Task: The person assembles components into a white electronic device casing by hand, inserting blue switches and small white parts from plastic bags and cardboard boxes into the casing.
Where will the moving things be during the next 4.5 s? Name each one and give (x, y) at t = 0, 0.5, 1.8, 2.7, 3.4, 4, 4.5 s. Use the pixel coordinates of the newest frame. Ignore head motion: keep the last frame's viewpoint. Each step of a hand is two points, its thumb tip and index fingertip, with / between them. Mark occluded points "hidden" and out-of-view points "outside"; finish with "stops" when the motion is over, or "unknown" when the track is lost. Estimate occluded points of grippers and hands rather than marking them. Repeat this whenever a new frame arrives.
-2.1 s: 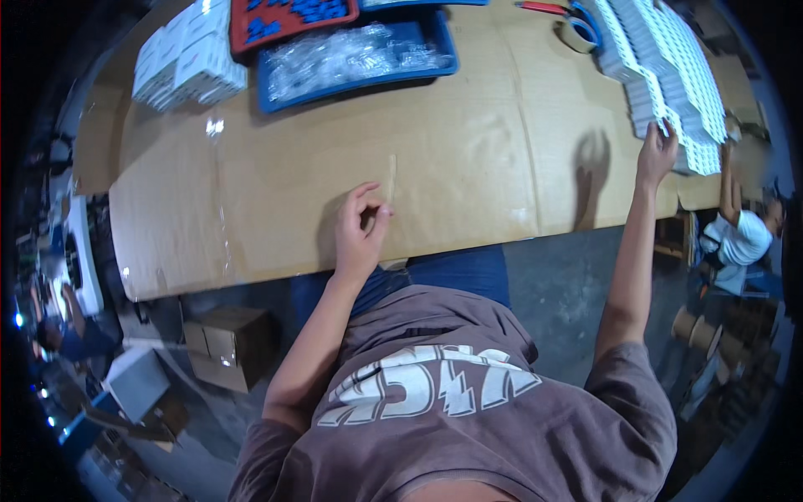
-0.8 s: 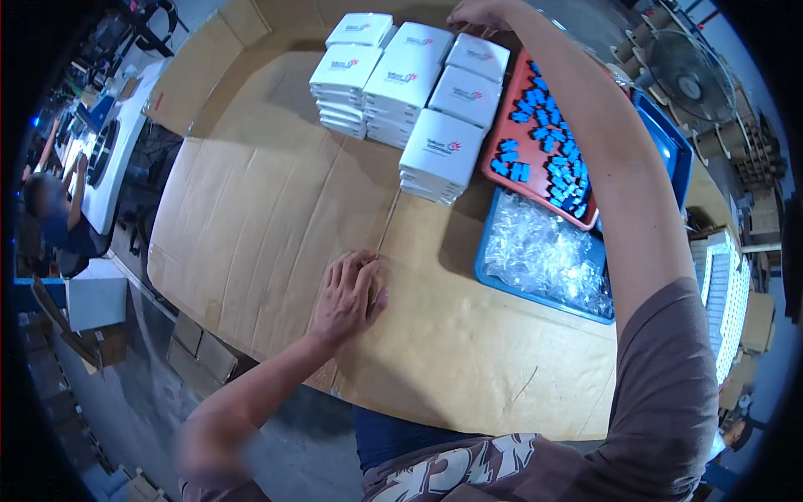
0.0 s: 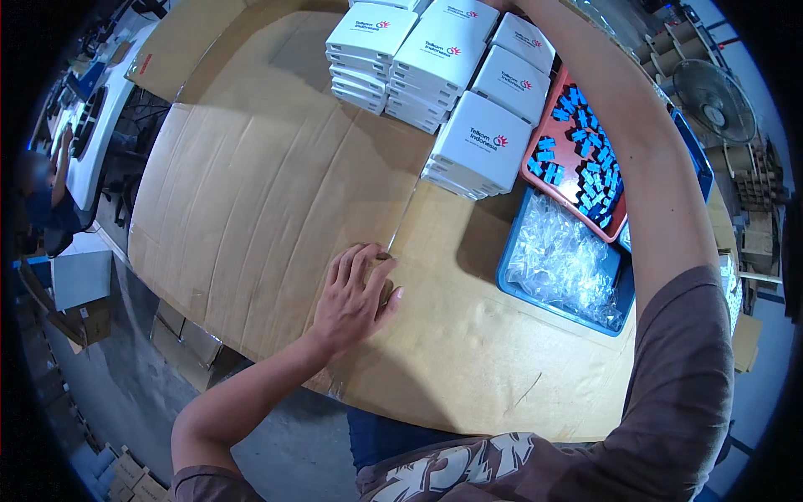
white plastic casing base: hidden hidden (586, 416) (520, 436) (514, 443) stops
white casing lid with logo: hidden hidden (592, 414) (528, 437) (522, 441) stops
left hand: (394, 292)/(392, 262) (396, 286)/(393, 256) (498, 375)/(506, 356) (523, 428)/(529, 409) (516, 435)/(526, 414) (511, 433)/(521, 411) (511, 446)/(519, 399)
right hand: (461, 11)/(463, 8) outside (621, 420)/(621, 394) (508, 468)/(553, 428) (514, 474)/(539, 429) (521, 474)/(534, 429) (506, 470)/(532, 436)

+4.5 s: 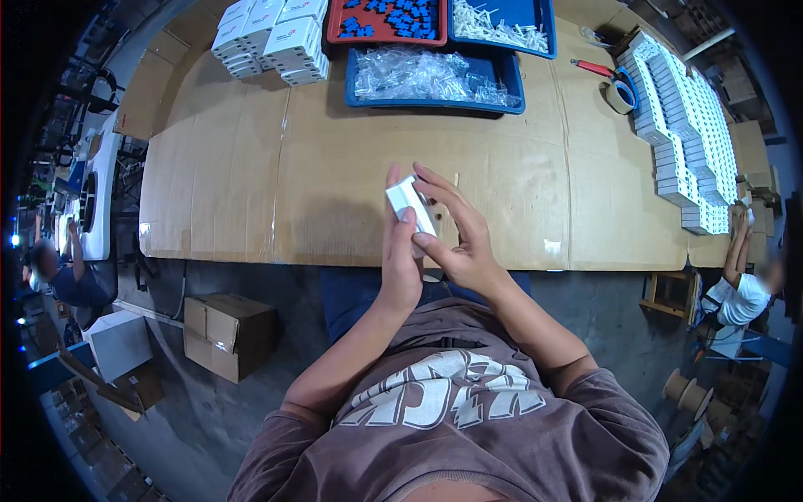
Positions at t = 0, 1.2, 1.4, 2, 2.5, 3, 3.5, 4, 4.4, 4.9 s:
white plastic casing base: (405, 212) (409, 214) (404, 214) (395, 232) (401, 244) (404, 221) (411, 231) (416, 234) (415, 234) (400, 210)
white casing lid with logo: (418, 207) (419, 211) (414, 211) (404, 227) (412, 237) (418, 219) (426, 227) (431, 231) (430, 229) (418, 213)
left hand: (399, 206)/(405, 175) (431, 250)/(385, 183) (421, 247)/(385, 174) (401, 294)/(383, 192) (398, 309)/(387, 200) (418, 281)/(384, 177) (386, 203)/(433, 184) (394, 204)/(438, 193) (391, 205)/(435, 193) (381, 222)/(397, 178)
right hand: (416, 244)/(417, 187) (429, 208)/(408, 191) (410, 223)/(404, 186) (398, 241)/(393, 204) (419, 247)/(401, 217) (445, 213)/(406, 193) (421, 274)/(415, 192) (421, 278)/(421, 199) (430, 271)/(419, 198) (418, 257)/(423, 192)

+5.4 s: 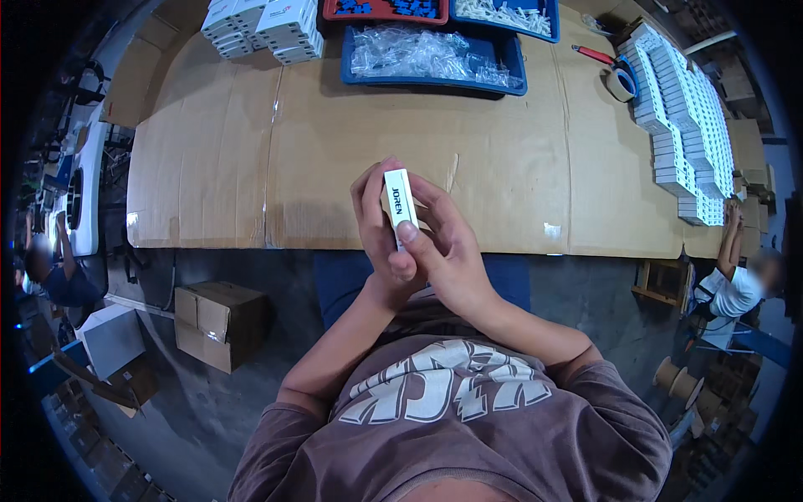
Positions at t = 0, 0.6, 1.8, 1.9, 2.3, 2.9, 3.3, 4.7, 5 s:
white plastic casing base: (398, 206) (381, 216) (394, 214) (394, 216) (394, 212) (409, 185) (397, 197) (403, 180) (403, 180)
white casing lid with logo: (410, 202) (405, 212) (414, 211) (413, 210) (410, 205) (427, 191) (447, 182) (473, 184) (473, 184)
left hand: (401, 257)/(383, 164) (377, 273)/(381, 175) (363, 183)/(420, 173) (363, 185)/(419, 174) (363, 187)/(406, 165) (429, 222)/(398, 158) (368, 200)/(388, 164) (396, 215)/(366, 155) (393, 209)/(365, 155)
right hand: (397, 227)/(405, 181) (411, 228)/(397, 191) (408, 252)/(402, 179) (408, 251)/(402, 180) (412, 248)/(399, 183) (429, 222)/(425, 172) (469, 186)/(458, 176) (509, 78)/(519, 69) (508, 75)/(512, 73)

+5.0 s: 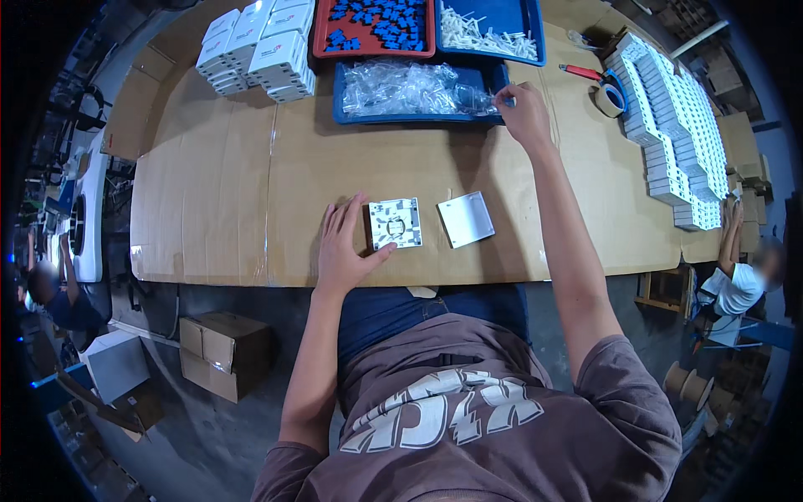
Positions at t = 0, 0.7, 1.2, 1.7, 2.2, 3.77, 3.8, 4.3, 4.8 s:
small clear plastic bag: (483, 103) (449, 205) (451, 198) (437, 190) (418, 200) (408, 202) stops
left hand: (391, 244)/(361, 193) (427, 202)/(430, 201) (425, 206)/(430, 199) (421, 207)/(419, 207) (420, 209)/(423, 204) (411, 208)/(415, 205) (411, 208)/(415, 205) (417, 208)/(417, 205) (418, 212)/(414, 210)
right hand: (497, 102)/(500, 100) (472, 196)/(465, 195) (478, 181)/(475, 178) (447, 210)/(448, 199) (436, 214)/(434, 201) (425, 222)/(422, 203) (424, 223)/(422, 202) (433, 212)/(426, 202) (426, 218)/(422, 204)

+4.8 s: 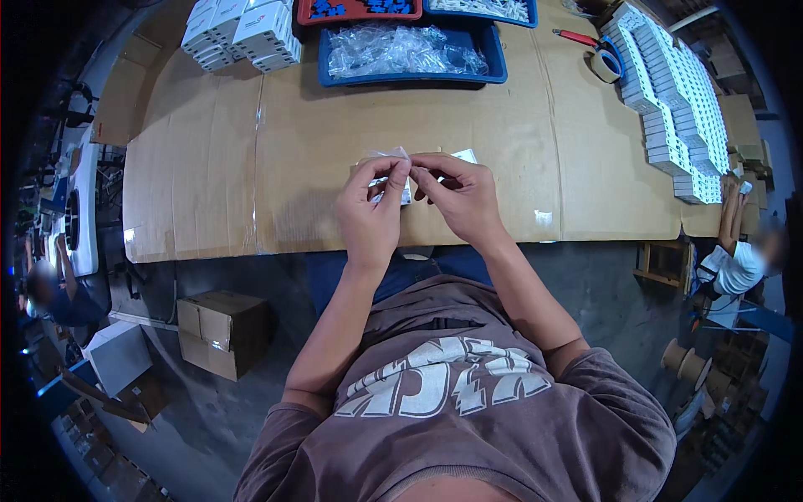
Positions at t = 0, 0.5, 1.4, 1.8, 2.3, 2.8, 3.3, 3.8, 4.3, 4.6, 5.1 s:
small clear plastic bag: (393, 159) (406, 164) (407, 176) (400, 188) (393, 194) (395, 199) (399, 193) (395, 195) (392, 198) (407, 206) (413, 207)
left hand: (404, 168)/(401, 166) (414, 180)/(405, 176) (387, 166)/(389, 163) (414, 208)/(410, 165) (416, 203)/(407, 177) (419, 211)/(409, 178) (415, 214)/(408, 175) (416, 208)/(410, 168) (415, 204)/(405, 174) (407, 191)/(422, 192) (403, 176)/(432, 183)
right hand: (414, 174)/(409, 160) (425, 165)/(422, 153) (426, 174)/(425, 145) (421, 182)/(418, 151) (423, 186)/(416, 160) (423, 180)/(417, 180) (419, 184)/(416, 191) (417, 184)/(414, 184) (422, 172)/(410, 185) (426, 156)/(397, 181) (429, 168)/(385, 172)

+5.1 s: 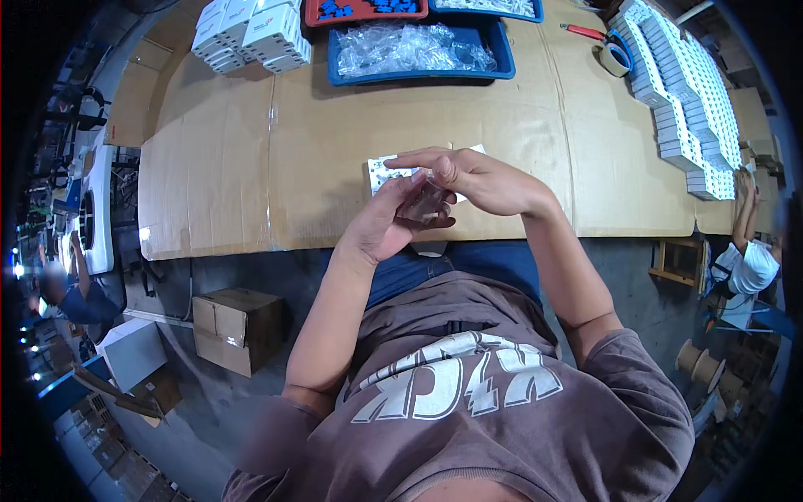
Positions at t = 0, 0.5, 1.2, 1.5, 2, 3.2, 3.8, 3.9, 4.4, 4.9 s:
small clear plastic bag: (422, 202) (421, 219) (425, 199) (427, 207) (418, 195) (411, 188) (415, 189) (416, 190) (417, 192) (412, 196)
thin translucent sleeve: hidden hidden hidden (491, 2) outside (411, 172) hidden hidden hidden hidden
left hand: (411, 172)/(441, 179) (406, 195)/(440, 196) (406, 171)/(443, 191) (410, 183)/(444, 203) (394, 176)/(437, 186) (385, 162)/(432, 163) (390, 160)/(433, 161) (392, 160)/(434, 163) (387, 167)/(431, 163) (387, 175)/(428, 181)
right hand: (434, 162)/(394, 169) (427, 201)/(413, 205) outside (496, 3)/(497, 0) outside (430, 169)/(419, 168) (409, 176)/(405, 180) (413, 175)/(410, 171) (410, 177)/(406, 181) (430, 111)/(426, 114)

